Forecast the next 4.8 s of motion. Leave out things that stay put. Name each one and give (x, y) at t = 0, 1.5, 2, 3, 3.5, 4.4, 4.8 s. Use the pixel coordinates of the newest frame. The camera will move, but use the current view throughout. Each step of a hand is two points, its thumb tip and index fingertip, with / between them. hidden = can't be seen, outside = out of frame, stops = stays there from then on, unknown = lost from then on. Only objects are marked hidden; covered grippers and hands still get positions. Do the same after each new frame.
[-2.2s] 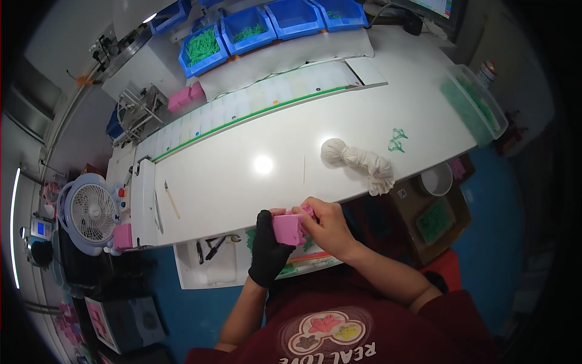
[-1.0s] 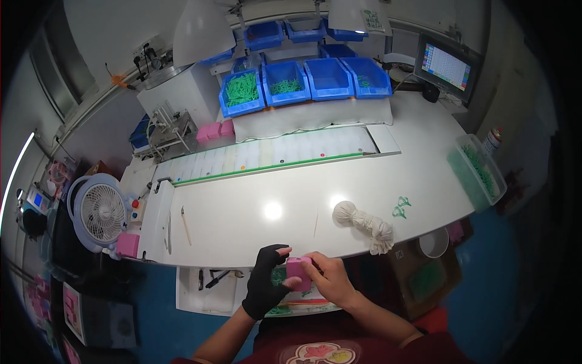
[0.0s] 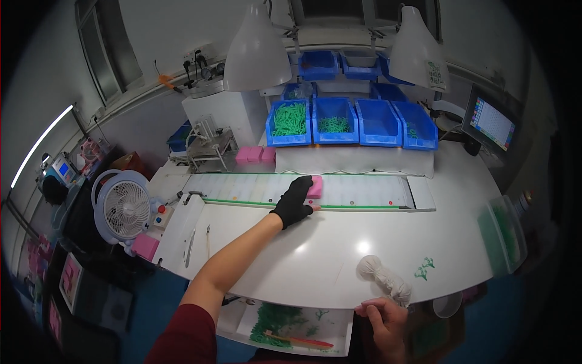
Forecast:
pink rubber mold: (314, 187) hidden (245, 175) (245, 175) hidden hidden hidden
row of five pink rubber molds: hidden hidden hidden hidden hidden (364, 230) (320, 240)
left hand: (315, 208)/(312, 180) (273, 175)/(273, 166) (364, 173)/(364, 160) (386, 164)/(381, 154) (399, 175)/(395, 166) (340, 245)/(339, 218) (297, 246)/(293, 220)
right hand: (373, 306)/(367, 305) (446, 228)/(443, 228) (412, 173)/(410, 168) (409, 153)/(412, 145) (418, 157)/(419, 153) (387, 221)/(381, 215) (349, 236)/(347, 223)

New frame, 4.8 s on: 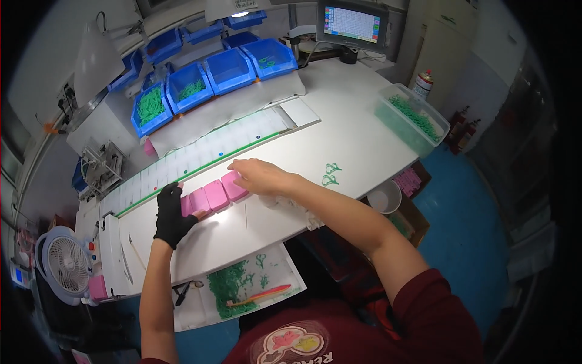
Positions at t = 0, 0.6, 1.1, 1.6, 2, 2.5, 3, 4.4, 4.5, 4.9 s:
row of five pink rubber molds: (215, 195) (199, 201) stops
small green wax pattern: (330, 167) (330, 167) (232, 269) (247, 288) (248, 286) stops
left hand: (200, 211)/(186, 190) (257, 263)/(254, 253) (245, 287)/(232, 256) (250, 295)/(248, 286) (250, 293)/(250, 285) (250, 292)/(249, 285) (254, 293)/(250, 284) (248, 293)/(247, 287) stops
right hand: (238, 178)/(232, 168) (342, 168)/(347, 167) (248, 268)/(248, 264) (255, 287)/(254, 284) (257, 285)/(256, 281) (260, 284)/(259, 279) stops

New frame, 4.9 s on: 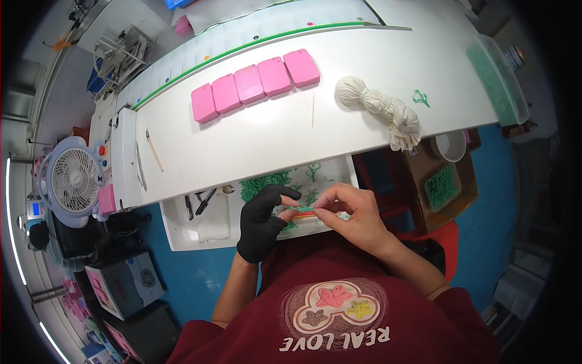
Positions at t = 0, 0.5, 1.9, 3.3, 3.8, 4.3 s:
left hand: (294, 214)/(295, 206) (294, 213)/(296, 207) (302, 231)/(296, 192) (291, 217)/(292, 207) (291, 217)/(293, 207) (295, 218)/(293, 205)

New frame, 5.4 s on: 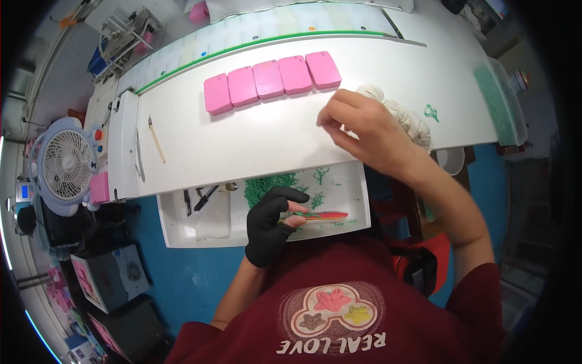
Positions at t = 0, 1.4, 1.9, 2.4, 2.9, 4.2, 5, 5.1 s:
thin wooden toothpick: hidden (324, 208) (332, 200) (340, 185) (338, 204) (317, 218) stops
right hand: (334, 130)/(333, 125) (324, 212)/(327, 206) (332, 204)/(333, 198) (340, 197)/(341, 177) (339, 208)/(331, 196) (323, 219)/(321, 211) (324, 217)/(328, 211) (325, 217)/(329, 210)

